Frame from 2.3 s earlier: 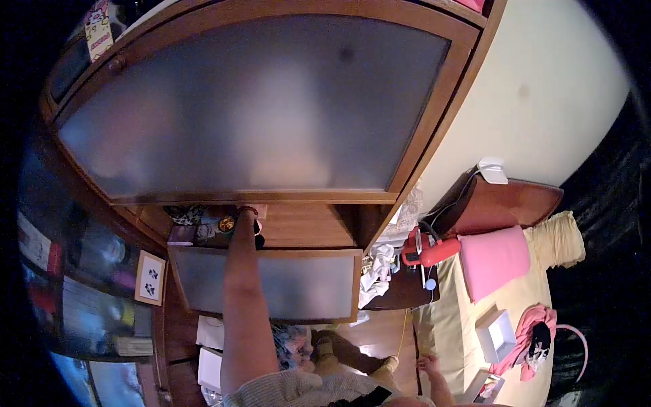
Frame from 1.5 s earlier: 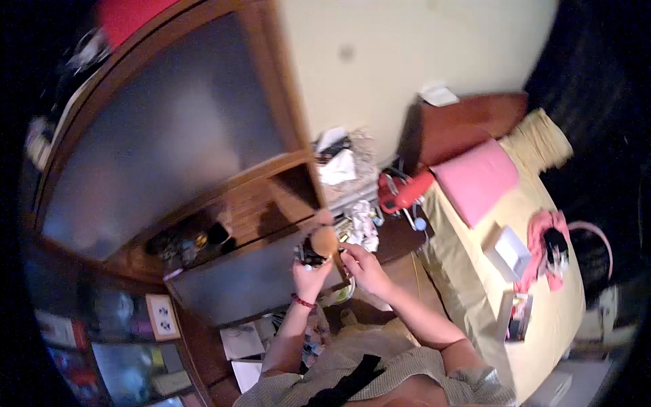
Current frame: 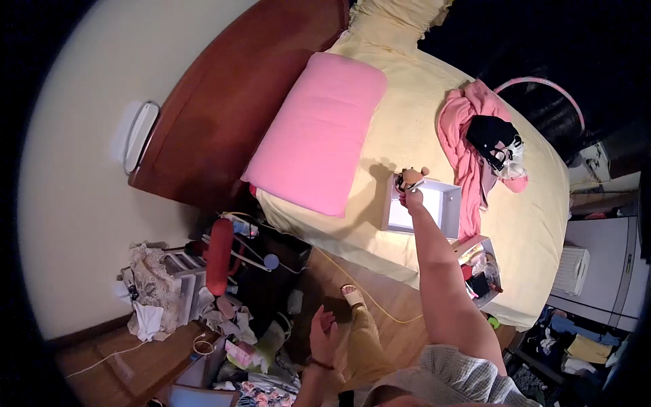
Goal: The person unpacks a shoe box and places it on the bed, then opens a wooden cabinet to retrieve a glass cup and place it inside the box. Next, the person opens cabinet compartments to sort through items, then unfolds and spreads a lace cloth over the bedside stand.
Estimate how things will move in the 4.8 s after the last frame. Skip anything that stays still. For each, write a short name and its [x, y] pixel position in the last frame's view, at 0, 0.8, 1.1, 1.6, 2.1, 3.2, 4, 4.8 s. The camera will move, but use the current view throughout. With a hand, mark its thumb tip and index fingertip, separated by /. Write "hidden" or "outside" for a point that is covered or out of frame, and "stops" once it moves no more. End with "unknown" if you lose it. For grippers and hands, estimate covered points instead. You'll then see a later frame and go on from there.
small brown figurine: [411, 179] [396, 209] stops
left hand: [334, 324]/[322, 307] outside outside outside outside outside outside outside
right hand: [405, 186]/[403, 190] outside outside outside outside [132, 402]/[130, 399] outside outside

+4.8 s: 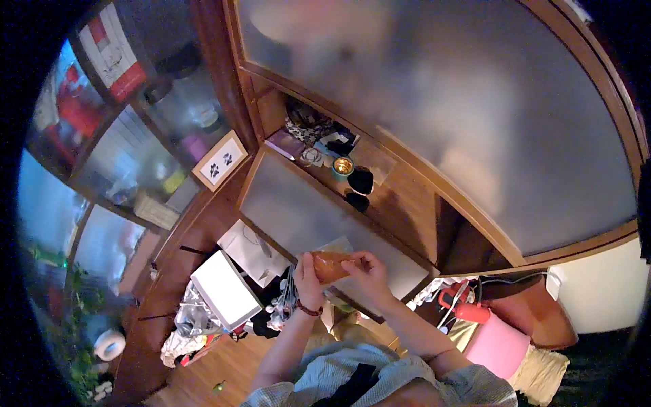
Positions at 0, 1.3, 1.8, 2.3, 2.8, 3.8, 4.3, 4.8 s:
flat orange packet: [332, 264] [362, 133] hidden hidden hidden hidden hidden hidden
wood-framed frosted glass cabinet door: [442, 102] [442, 102] [442, 102] [442, 102] [442, 102] [440, 87] [435, 85] [355, 215]
left hand: [307, 255]/[317, 257] [239, 266]/[243, 261] [260, 267]/[264, 265] [264, 275]/[270, 273] [269, 277]/[276, 277] unknown
right hand: [343, 264]/[348, 262] [376, 133]/[382, 131] [383, 139]/[388, 134] [354, 190]/[361, 166] [347, 186]/[359, 165] [479, 322]/[479, 318] [482, 397]/[480, 396] [500, 406]/[499, 405]

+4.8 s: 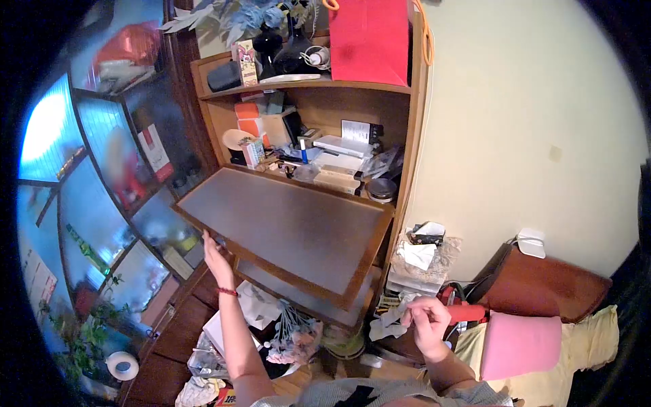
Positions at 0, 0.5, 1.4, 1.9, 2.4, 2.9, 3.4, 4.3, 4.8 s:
left hand: [209, 239]/[204, 229] [232, 264]/[241, 260] [222, 267]/[217, 263] [101, 281]/[86, 265] [109, 272]/[94, 259] [230, 287]/[227, 280] [226, 289]/[226, 286] [239, 284]/[238, 282] [220, 285]/[222, 292]
right hand: [415, 309]/[409, 306] [356, 290]/[351, 286] [288, 276]/[284, 270] [294, 273]/[290, 269] [321, 273]/[317, 269] [326, 261]/[320, 257] [261, 243]/[249, 233] [280, 183]/[275, 182] [300, 146]/[303, 134]

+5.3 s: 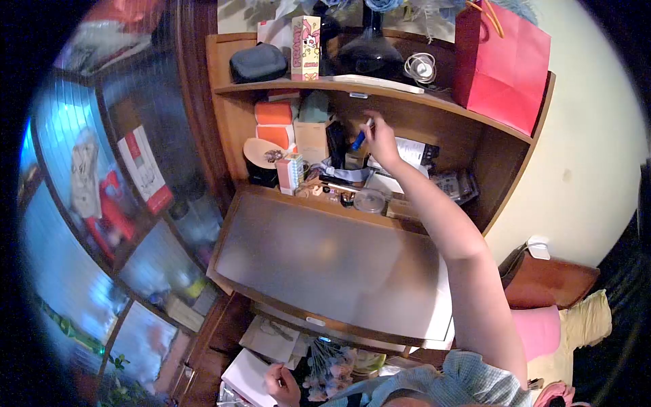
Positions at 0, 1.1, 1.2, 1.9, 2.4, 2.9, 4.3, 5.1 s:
small blue bottle with white cap: [361, 136] [361, 171] stops
flat white boxes: [406, 170] [406, 170] [406, 170] [404, 161] [397, 164] [399, 155] [444, 186] [451, 185]
left hand: [283, 368]/[285, 373] [305, 365]/[303, 355] [307, 362]/[305, 355] [320, 368]/[317, 360] [327, 370]/[324, 368] [326, 372]/[320, 364] [323, 379]/[318, 376] [338, 373]/[339, 371]
right hand: [360, 129]/[366, 118] [414, 149]/[416, 146] [421, 169]/[420, 159] [424, 173]/[421, 167] [409, 168]/[400, 157] [412, 159]/[403, 142] [450, 174]/[455, 167] [452, 226]/[462, 223]

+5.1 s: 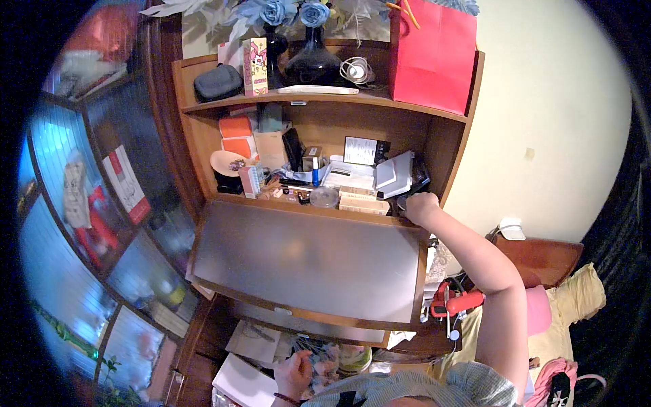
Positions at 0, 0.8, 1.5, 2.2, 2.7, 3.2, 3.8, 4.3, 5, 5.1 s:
left hand: [306, 358]/[308, 356] [331, 341]/[323, 337] [380, 352]/[373, 320] [355, 338]/[368, 325] [349, 280]/[326, 275] [370, 315]/[361, 289] [400, 332]/[403, 305] [304, 344]/[310, 330] [286, 342]/[287, 334] [286, 343]/[286, 334]
right hand: [403, 212]/[415, 209] [333, 354]/[320, 338] [349, 345]/[344, 340] [363, 384]/[357, 379] [344, 356]/[334, 351] [350, 351]/[331, 348] [387, 359]/[359, 368] [401, 320]/[390, 313] [511, 343]/[492, 326] [510, 342]/[492, 324]

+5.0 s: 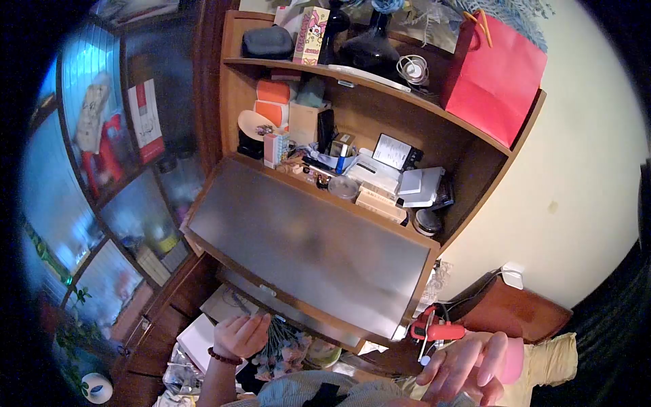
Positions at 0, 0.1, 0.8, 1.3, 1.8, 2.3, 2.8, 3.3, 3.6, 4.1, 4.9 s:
wood-framed frosted glass cabinet door: [305, 242] [305, 242] [305, 242] [305, 242] [305, 242] [331, 262] [377, 186] [399, 184] [412, 177] stops
left hand: [263, 326]/[267, 317] [262, 326]/[265, 318] [275, 325]/[280, 316] [272, 326]/[278, 316] [273, 324]/[284, 315] [302, 307]/[306, 301] [348, 157]/[354, 145] [405, 180]/[419, 164] [388, 310]/[393, 293] [371, 340]/[374, 330] [418, 279]/[418, 270]
right hand: [497, 400]/[489, 380] [497, 398]/[490, 378] [377, 340]/[370, 332] [506, 307]/[512, 295] [470, 384]/[469, 370] [518, 395]/[513, 373] [477, 400]/[469, 393] [434, 388]/[433, 388] [418, 355]/[407, 350] [426, 319]/[408, 322] [437, 261]/[436, 264]

